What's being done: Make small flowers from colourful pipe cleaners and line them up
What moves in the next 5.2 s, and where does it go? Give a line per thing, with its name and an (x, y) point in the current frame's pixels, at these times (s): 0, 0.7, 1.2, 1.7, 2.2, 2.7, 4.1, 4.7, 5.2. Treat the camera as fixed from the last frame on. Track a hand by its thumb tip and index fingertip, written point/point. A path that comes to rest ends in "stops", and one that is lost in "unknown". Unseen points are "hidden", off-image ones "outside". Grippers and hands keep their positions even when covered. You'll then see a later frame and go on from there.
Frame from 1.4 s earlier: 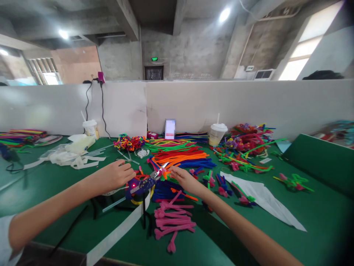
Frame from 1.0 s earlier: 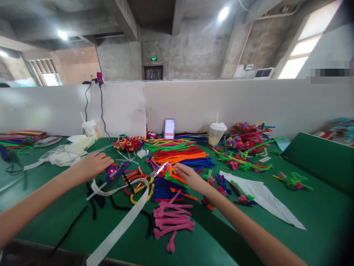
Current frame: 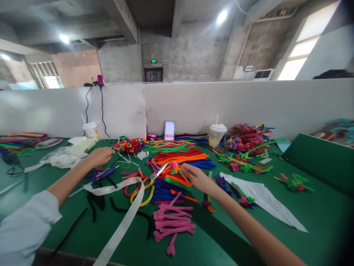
pink, orange and green pipe-cleaner flower: (174, 167) (181, 164) (179, 165) (180, 166) (180, 165) (180, 165) (181, 166) (192, 169) (224, 193)
left hand: (111, 156)/(115, 156) (144, 154)/(143, 154) (163, 148)/(162, 150) (176, 161)/(174, 164) (176, 162)/(173, 166) (174, 162)/(173, 166) (177, 164)/(177, 168) (164, 152)/(163, 155) (161, 151)/(161, 153)
right hand: (182, 168)/(184, 174) (185, 166)/(185, 172) (183, 166)/(185, 174) (183, 167)/(184, 175) (183, 168)/(183, 175) (184, 167)/(183, 175) (183, 168)/(185, 176) (195, 166)/(193, 170) (223, 186)/(217, 189)

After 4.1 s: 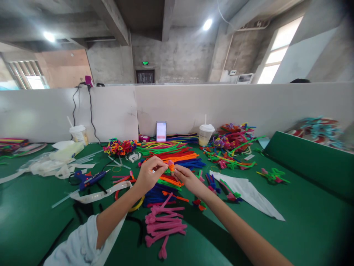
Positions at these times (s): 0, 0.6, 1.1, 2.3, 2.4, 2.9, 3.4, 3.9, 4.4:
pink, orange and green pipe-cleaner flower: (170, 167) (182, 170) (212, 191) (211, 206) stops
left hand: (167, 166)/(167, 170) (154, 155)/(154, 157) (151, 153)/(151, 155) (140, 145)/(139, 147) (133, 141)/(134, 141) (127, 156)/(128, 157) (140, 163)/(145, 162) (146, 169)/(150, 164) (144, 172)/(148, 172)
right hand: (173, 169)/(175, 177) (185, 167)/(183, 171) (211, 184)/(205, 188) (217, 184)/(202, 181) (213, 180)/(202, 178) (181, 179)/(175, 183) (168, 179)/(164, 182) (153, 175)/(151, 175) (154, 177)/(153, 182)

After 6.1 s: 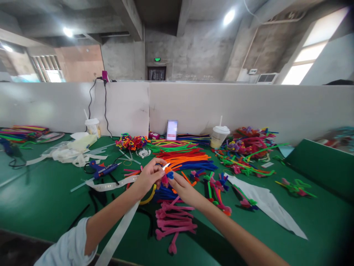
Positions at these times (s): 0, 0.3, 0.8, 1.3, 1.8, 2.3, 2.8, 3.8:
blue hot glue gun: (102, 171) (102, 171) (102, 171) (102, 171) (102, 171) (102, 171) (102, 171) (111, 168)
blue, pink and orange pipe-cleaner flower: (167, 178) (167, 179) (168, 177) (169, 178) (169, 177) (169, 179) (173, 174) (177, 172)
left hand: (167, 171)/(166, 164) (169, 172)/(167, 165) (169, 171)/(166, 165) (169, 172)/(168, 165) (169, 170)/(168, 166) (171, 172)/(170, 166) (102, 157)/(109, 156) (99, 161)/(111, 159)
right hand: (167, 176)/(166, 184) (167, 177)/(166, 183) (168, 176)/(167, 183) (168, 176)/(168, 185) (168, 176)/(167, 185) (167, 176)/(168, 185) (176, 177)/(176, 183) (180, 173)/(177, 169)

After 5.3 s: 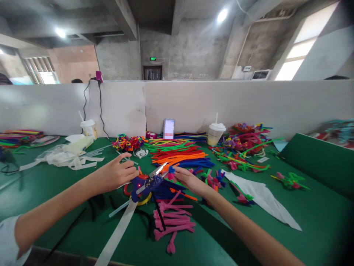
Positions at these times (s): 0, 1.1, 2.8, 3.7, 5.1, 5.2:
blue hot glue gun: (144, 188) (143, 188) (92, 172) stops
blue, pink and orange pipe-cleaner flower: (170, 174) (169, 173) hidden (181, 167) stops
left hand: (131, 174)/(137, 175) (131, 175)/(137, 176) (139, 148)/(138, 150) (155, 153)/(155, 154) (173, 169)/(171, 170) (173, 169)/(171, 170)

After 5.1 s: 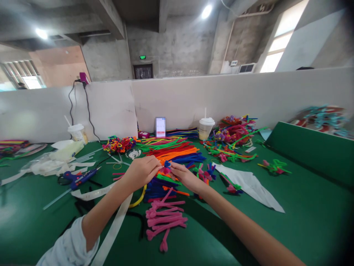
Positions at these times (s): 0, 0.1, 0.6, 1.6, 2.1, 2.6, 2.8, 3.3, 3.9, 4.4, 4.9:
blue, pink and orange pipe-cleaner flower: (166, 168) (166, 168) (167, 167) (184, 164) (226, 196) (229, 202) stops
orange, green and pink pipe-cleaner flower: hidden hidden hidden hidden hidden hidden hidden hidden hidden (146, 175) (154, 172)
left hand: (162, 167)/(160, 169) (161, 168)/(160, 169) (162, 169)/(163, 169) (151, 162)/(152, 161) (146, 161)/(147, 162) (133, 149)/(133, 150) (124, 140)/(126, 141) (129, 157)/(131, 160) (135, 158)/(139, 155) (138, 175)/(145, 168) (71, 170)/(83, 165)
right hand: (169, 169)/(170, 173) (169, 169)/(169, 172) (169, 169)/(169, 172) (187, 162)/(185, 166) (229, 191)/(218, 193) (234, 179)/(215, 174) (220, 168)/(209, 170) (179, 183)/(172, 188) (162, 178)/(156, 172) (147, 176)/(147, 185) (159, 173)/(159, 181)

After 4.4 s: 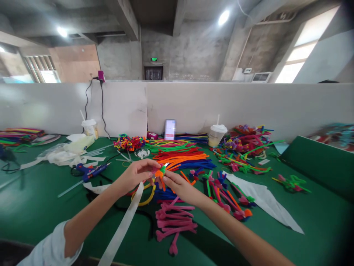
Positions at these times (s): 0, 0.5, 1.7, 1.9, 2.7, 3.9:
blue hot glue gun: (92, 172) (92, 172) (115, 168) (130, 177) (145, 188) (146, 188)
orange, green and pink pipe-cleaner flower: (160, 175) (168, 173) (169, 173) (170, 171) (171, 175) (171, 176)
left hand: (154, 174)/(160, 168) (85, 162)/(96, 159) (101, 162)/(111, 161) (115, 168)/(127, 167) (133, 176)/(139, 177) (134, 178)/(138, 178)
right hand: (162, 176)/(161, 185) (173, 174)/(172, 182) (177, 173)/(176, 172) (177, 169)/(177, 171) (177, 173)/(176, 172) (176, 173)/(176, 172)

